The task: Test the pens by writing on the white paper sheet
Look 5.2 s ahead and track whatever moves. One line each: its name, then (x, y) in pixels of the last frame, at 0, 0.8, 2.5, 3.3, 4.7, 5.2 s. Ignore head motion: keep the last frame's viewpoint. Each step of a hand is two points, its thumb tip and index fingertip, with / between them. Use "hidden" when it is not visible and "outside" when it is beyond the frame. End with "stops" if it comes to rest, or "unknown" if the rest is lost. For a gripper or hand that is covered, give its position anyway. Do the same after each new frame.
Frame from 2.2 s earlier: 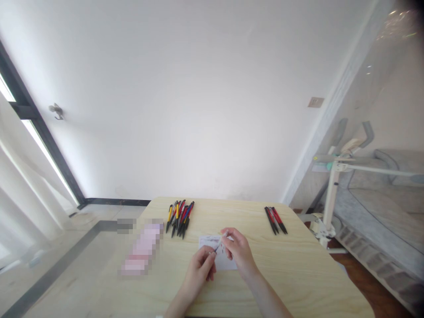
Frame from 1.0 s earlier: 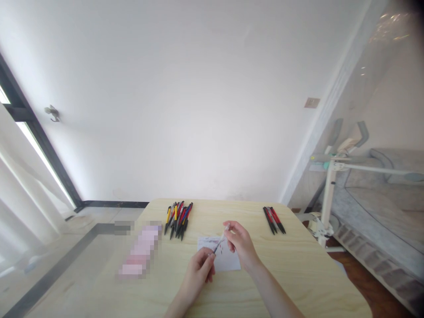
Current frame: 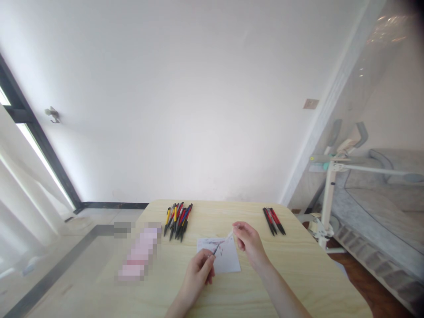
right hand: (235, 228)/(234, 228) (234, 236)/(237, 239) (234, 251)/(233, 254) (232, 250)/(233, 253) (232, 247)/(231, 250) (216, 246)/(221, 250)

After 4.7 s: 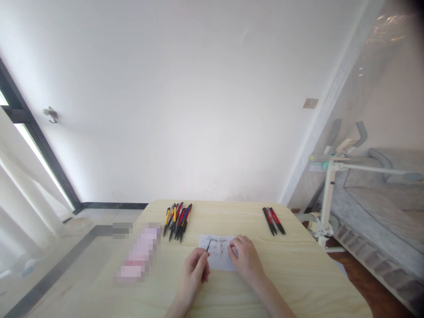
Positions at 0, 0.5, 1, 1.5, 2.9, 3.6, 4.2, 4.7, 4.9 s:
right hand: (232, 247)/(230, 251) (216, 246)/(221, 250) (234, 242)/(238, 250) (236, 245)/(240, 253) (232, 244)/(238, 250) (231, 243)/(235, 251) (224, 236)/(222, 239) (211, 244)/(215, 245) (211, 245)/(215, 246)

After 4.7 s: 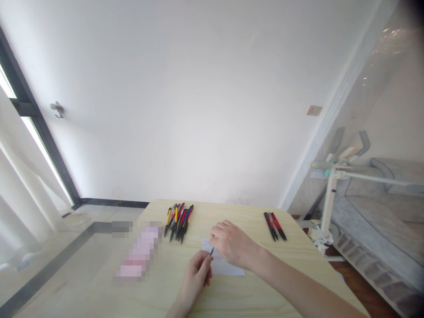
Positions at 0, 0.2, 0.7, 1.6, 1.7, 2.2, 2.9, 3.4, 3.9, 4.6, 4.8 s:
right hand: (214, 247)/(217, 248) (214, 248)/(218, 249) (215, 246)/(217, 248) (214, 247)/(218, 249) (214, 246)/(218, 249) (215, 246)/(219, 248) (217, 244)/(220, 247) (220, 240)/(222, 243) (227, 237)/(228, 240) (232, 236)/(232, 240) (233, 236)/(233, 241)

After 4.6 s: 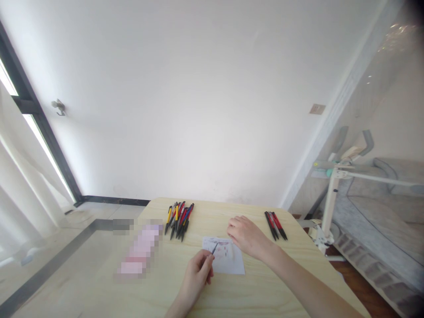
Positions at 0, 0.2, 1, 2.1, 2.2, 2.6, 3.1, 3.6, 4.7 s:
right hand: (232, 234)/(232, 238) (233, 235)/(234, 239) (234, 235)/(235, 239) (235, 237)/(234, 241) (235, 237)/(234, 241) (233, 237)/(232, 241) (230, 240)/(228, 242) (228, 239)/(227, 241) (225, 245)/(223, 245)

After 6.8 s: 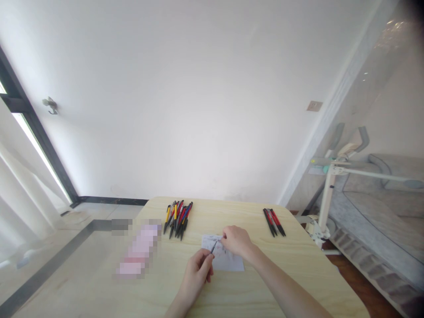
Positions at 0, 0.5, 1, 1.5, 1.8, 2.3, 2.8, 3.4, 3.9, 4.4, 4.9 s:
right hand: (226, 238)/(226, 240) (225, 244)/(222, 242) (225, 248)/(223, 245) (226, 248)/(224, 246) (225, 247)/(223, 245) (226, 241)/(226, 243) (229, 246)/(226, 248) (222, 248)/(220, 247) (217, 247)/(219, 252) (210, 253)/(216, 256) (210, 256)/(216, 259)

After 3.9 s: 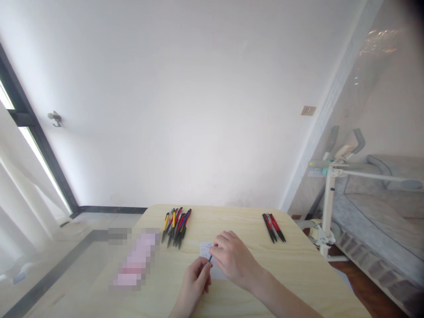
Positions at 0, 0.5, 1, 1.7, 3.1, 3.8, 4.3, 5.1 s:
thin dark pen: (211, 257) hidden hidden (208, 256) (215, 252) (223, 239) (227, 235) (226, 240)
right hand: (214, 254)/(215, 260) (206, 261)/(213, 264) (207, 265)/(213, 267) (211, 261)/(215, 262) (219, 248)/(224, 250) (229, 237)/(231, 242) (232, 236)/(228, 238) (233, 241)/(229, 244)

